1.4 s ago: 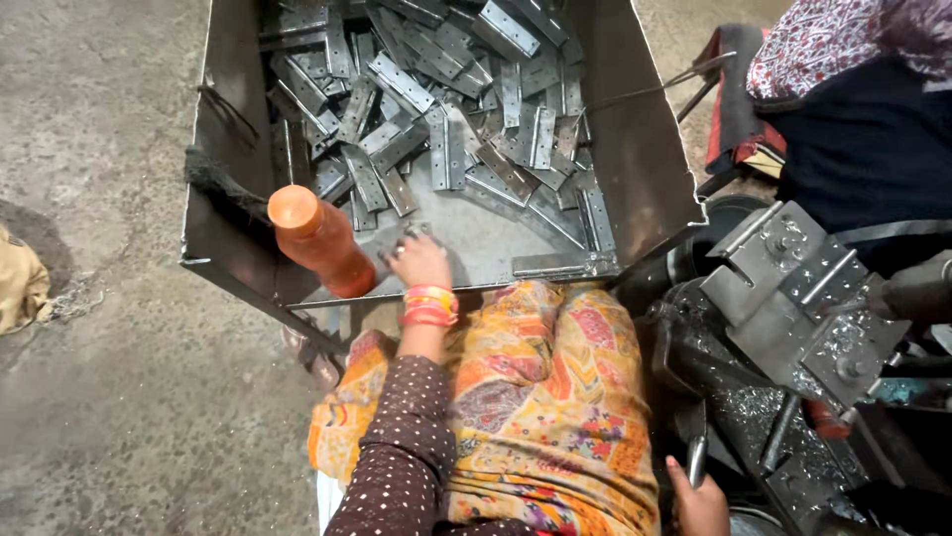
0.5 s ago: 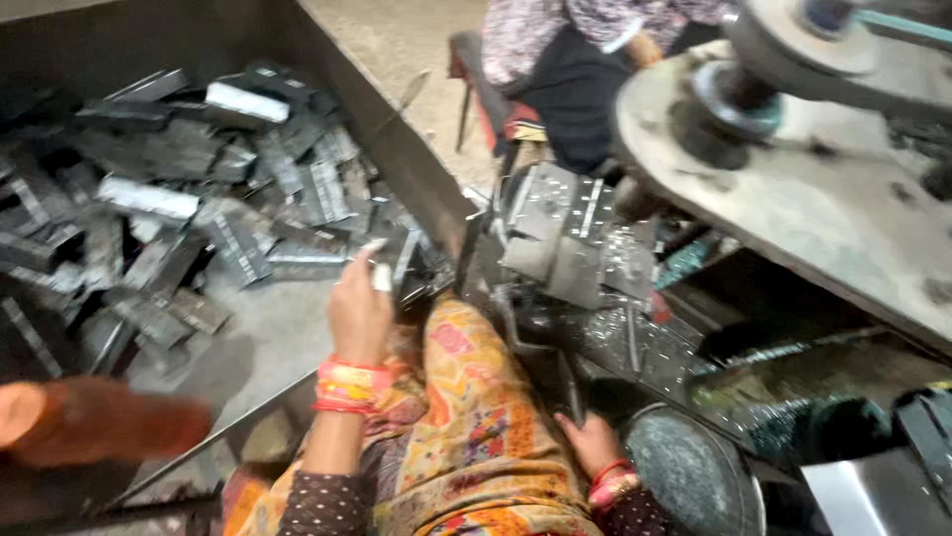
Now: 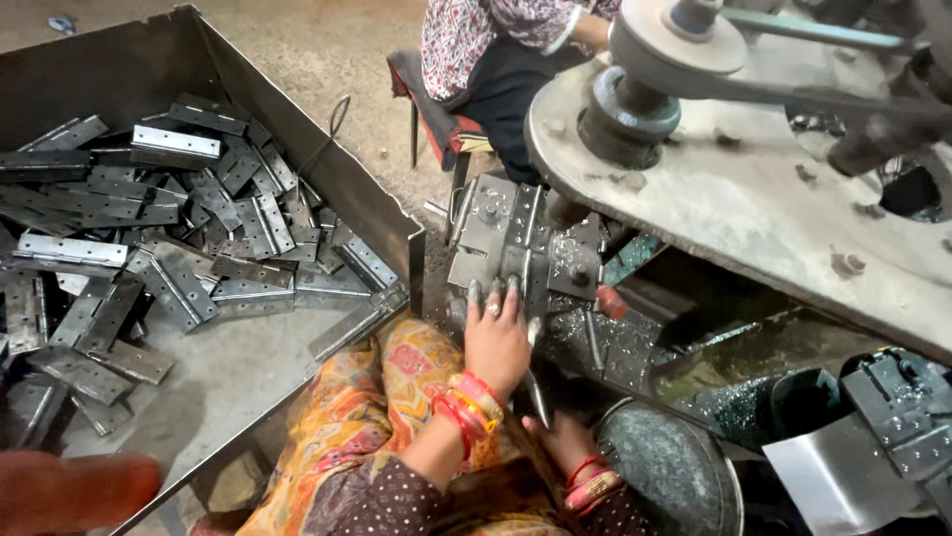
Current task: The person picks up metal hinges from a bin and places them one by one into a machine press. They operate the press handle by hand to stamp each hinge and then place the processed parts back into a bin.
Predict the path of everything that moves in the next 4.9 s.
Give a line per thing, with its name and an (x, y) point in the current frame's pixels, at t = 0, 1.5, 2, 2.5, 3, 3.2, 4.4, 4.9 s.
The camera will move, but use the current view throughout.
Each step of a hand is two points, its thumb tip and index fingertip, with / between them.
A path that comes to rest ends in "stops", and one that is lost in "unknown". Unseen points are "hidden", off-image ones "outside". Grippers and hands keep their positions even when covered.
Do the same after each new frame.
steel hinge: (521, 278) (520, 267) (521, 255) (523, 248) (532, 240) (529, 237) (525, 236) (524, 307)
left hand: (531, 323)/(515, 305) (528, 311)/(520, 303) (520, 297)/(514, 279) (521, 300)/(517, 290) (529, 286)/(523, 281) (520, 281)/(517, 276) (516, 287)/(515, 278) (532, 333)/(535, 319)

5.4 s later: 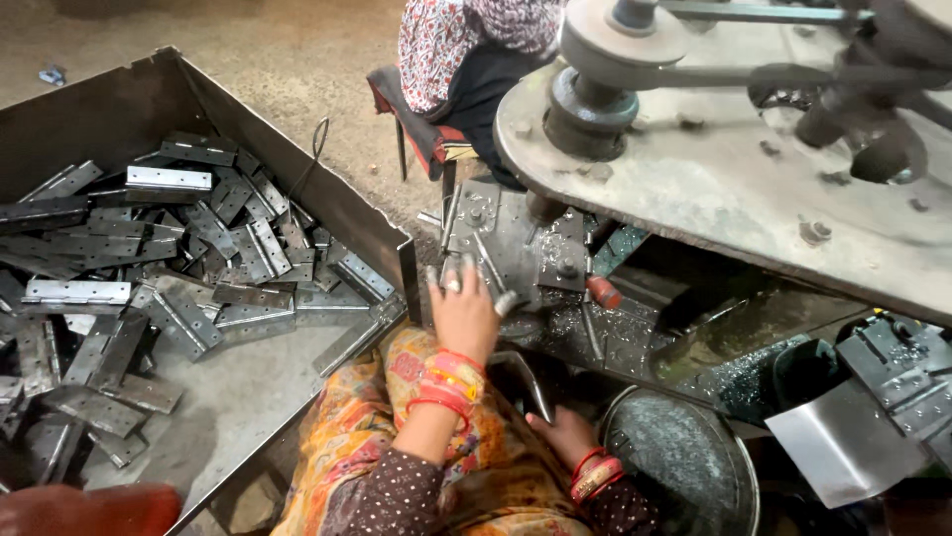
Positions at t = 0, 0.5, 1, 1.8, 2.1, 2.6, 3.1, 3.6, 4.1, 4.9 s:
bent metal press handle: (537, 396) (540, 398) (533, 404) (539, 394) (529, 408) (534, 405) (544, 376) (550, 394) (539, 405) (530, 401)
steel hinge: (488, 268) (515, 255) (517, 261) (508, 233) (515, 230) (517, 217) (509, 212) (509, 212) (509, 212) (514, 201)
steel hinge: (354, 342) (354, 342) (354, 342) (354, 342) (354, 342) (354, 342) (334, 333) (334, 301) (488, 280) (508, 263)
left hand: (510, 296)/(476, 270) (522, 290)/(509, 270) (515, 302)/(506, 286) (510, 281)/(506, 268) (514, 276)/(509, 266) (517, 266)/(514, 261) (375, 306)/(368, 292) (337, 310)/(333, 300) (511, 303)/(494, 271) (515, 298)/(508, 275)
right hand: (528, 419)/(546, 425) (531, 419)/(549, 429) (520, 426)/(532, 417) (540, 419)/(551, 415) (516, 421)/(530, 409) (532, 416)/(537, 425) (545, 395)/(552, 409) (546, 406)/(551, 417) (537, 416)/(542, 420) (521, 421)/(539, 424)

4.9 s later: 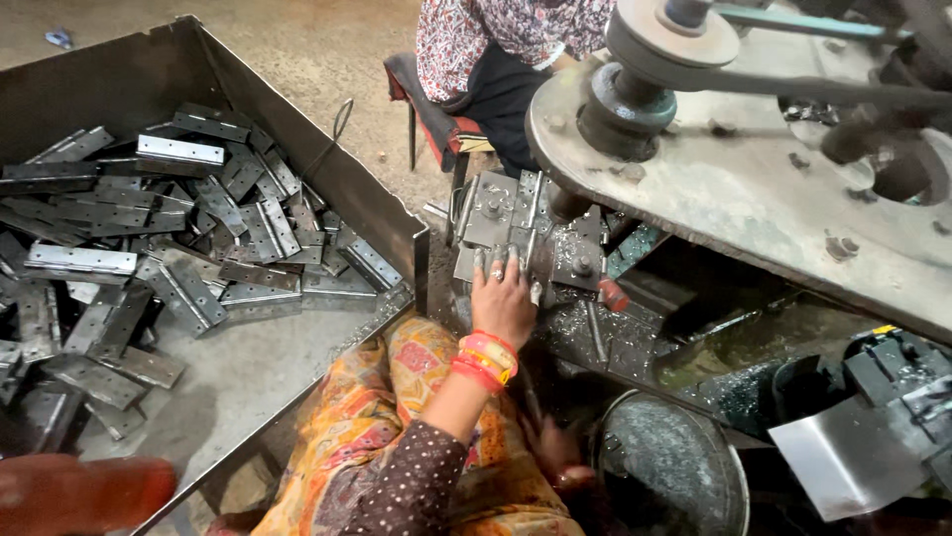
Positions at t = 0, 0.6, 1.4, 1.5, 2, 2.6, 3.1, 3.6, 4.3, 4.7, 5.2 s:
steel hinge: (521, 261) (531, 243) (529, 240) (525, 239) (527, 239) (529, 231) (541, 213) (533, 246) (494, 274) (533, 276) (538, 262)
left hand: (526, 296)/(519, 273) (534, 279)/(523, 260) (529, 283)/(521, 263) (526, 279)/(519, 262) (525, 283)/(518, 266) (527, 272)/(522, 256) (534, 251)/(530, 237) (526, 295)/(521, 280) (535, 285)/(534, 274) (551, 305)/(519, 276) (528, 300)/(522, 282)
right hand: (520, 418)/(537, 423) (531, 422)/(550, 436) (527, 410)/(543, 413) (527, 417)/(541, 416) (519, 416)/(536, 411) (521, 418)/(534, 426) (533, 418)/(547, 432) (545, 408)/(553, 421) (536, 416)/(552, 426) (539, 412)/(553, 422) (526, 422)/(543, 422)

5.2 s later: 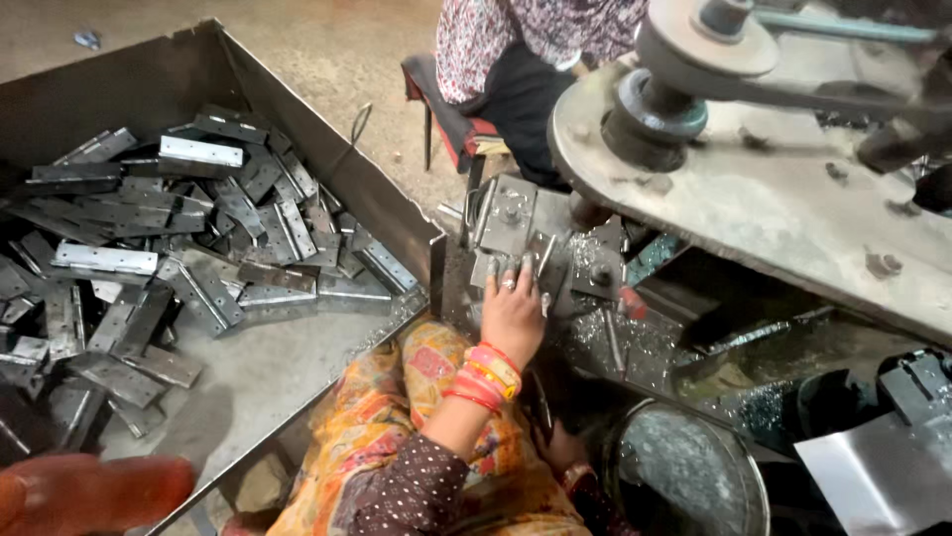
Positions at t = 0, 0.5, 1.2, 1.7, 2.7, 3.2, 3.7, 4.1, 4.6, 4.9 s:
bent metal press handle: (541, 409) (541, 410) (540, 411) (548, 395) (539, 405) (535, 402) (559, 397) (560, 391) (558, 383) (560, 381)
steel hinge: (543, 265) (542, 247) (543, 236) (535, 226) (540, 215) (536, 213) stops
steel hinge: (354, 292) (354, 292) (354, 292) (354, 292) (354, 292) (354, 292) (354, 292) (337, 284) (289, 342) (290, 338)
steel hinge: (277, 298) (277, 298) (277, 298) (277, 298) (277, 298) (277, 298) (277, 298) (277, 298) (235, 340) (234, 332)
left hand: (532, 303)/(526, 284) (535, 283)/(532, 269) (537, 274)/(534, 264) (528, 263)/(524, 252) (531, 250)/(529, 247) (522, 254)/(521, 248) (445, 269)/(439, 255) (327, 301)/(328, 292) (271, 332)/(266, 325) (271, 314)/(259, 306)
right hand: (528, 423)/(545, 424) (531, 422)/(547, 428) (528, 424)/(543, 433) (545, 419)/(561, 433) (531, 421)/(542, 430) (524, 418)/(538, 426) (548, 409)/(561, 432) (556, 406)/(562, 431) (554, 397)/(561, 422) (554, 395)/(562, 420)

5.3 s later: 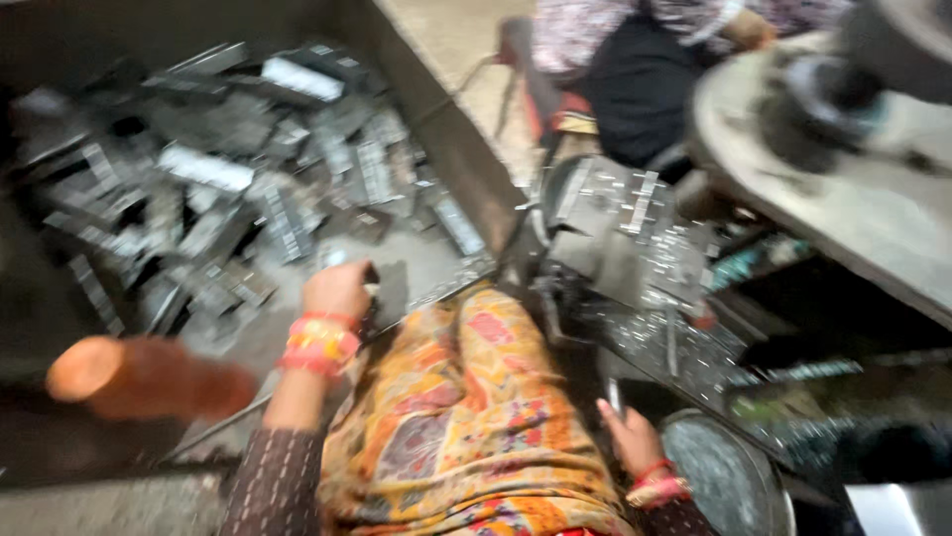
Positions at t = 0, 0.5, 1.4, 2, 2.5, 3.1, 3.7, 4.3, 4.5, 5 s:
bent metal press handle: (613, 393) (606, 401) (584, 403) (591, 410) (585, 407) (581, 411) (608, 400) (611, 399) (606, 397) (599, 402)
steel hinge: (354, 289) (619, 261) (641, 264) (643, 250) (649, 238) (653, 222) (643, 294) (607, 254) (613, 252) (634, 269)
left hand: (361, 286)/(372, 277) (605, 277)/(589, 239) (617, 313)/(614, 296) (624, 299)/(621, 281) (637, 276)/(628, 261) (635, 267)/(631, 253) (622, 338)/(622, 315) (649, 290)/(648, 277) (619, 284)/(589, 246) (634, 310)/(624, 278)
right hand: (602, 402)/(604, 426) (599, 418)/(610, 436) (568, 419)/(582, 425) (574, 423)/(587, 429) (577, 424)/(585, 429) (571, 430)/(586, 433) (599, 419)/(611, 434) (601, 416)/(607, 431) (597, 416)/(610, 432) (591, 420)/(600, 431)

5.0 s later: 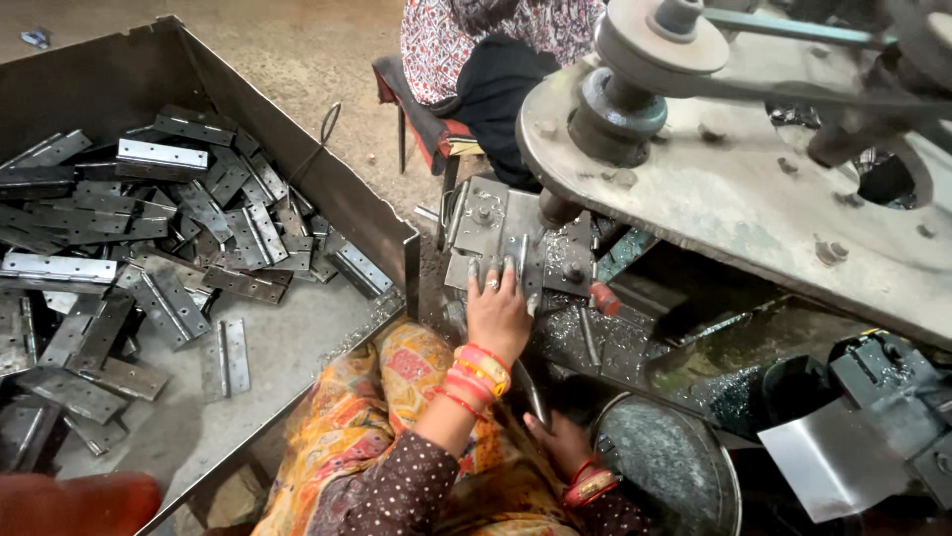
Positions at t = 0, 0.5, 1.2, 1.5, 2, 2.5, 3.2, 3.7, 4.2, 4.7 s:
bent metal press handle: (534, 398) (535, 399) (537, 400) (531, 412) (527, 408) (550, 386) (545, 378) (541, 399) (536, 401) (537, 390)
steel hinge: (522, 266) (523, 260) (527, 246) (530, 239) (530, 220) (528, 215) (528, 215) (528, 215) (528, 215) (529, 207)
steel hinge: (226, 359) (226, 359) (226, 359) (226, 359) (226, 359) (226, 359) (224, 354) (268, 366) (501, 268) (524, 271)
left hand: (529, 304)/(514, 278) (524, 299)/(512, 277) (524, 281)/(516, 263) (524, 291)/(520, 279) (522, 271)/(518, 259) (264, 336)/(266, 340) (248, 346)/(236, 330) (270, 355)/(280, 344) (492, 290)/(471, 259) (527, 311)/(517, 296)
right hand: (529, 417)/(542, 424) (526, 415)/(540, 425) (541, 423)/(544, 442) (527, 422)/(527, 427) (527, 421)/(532, 427) (554, 403)/(556, 430) (548, 395)/(550, 423) (543, 413)/(546, 433) (539, 421)/(542, 427) (541, 411)/(555, 429)

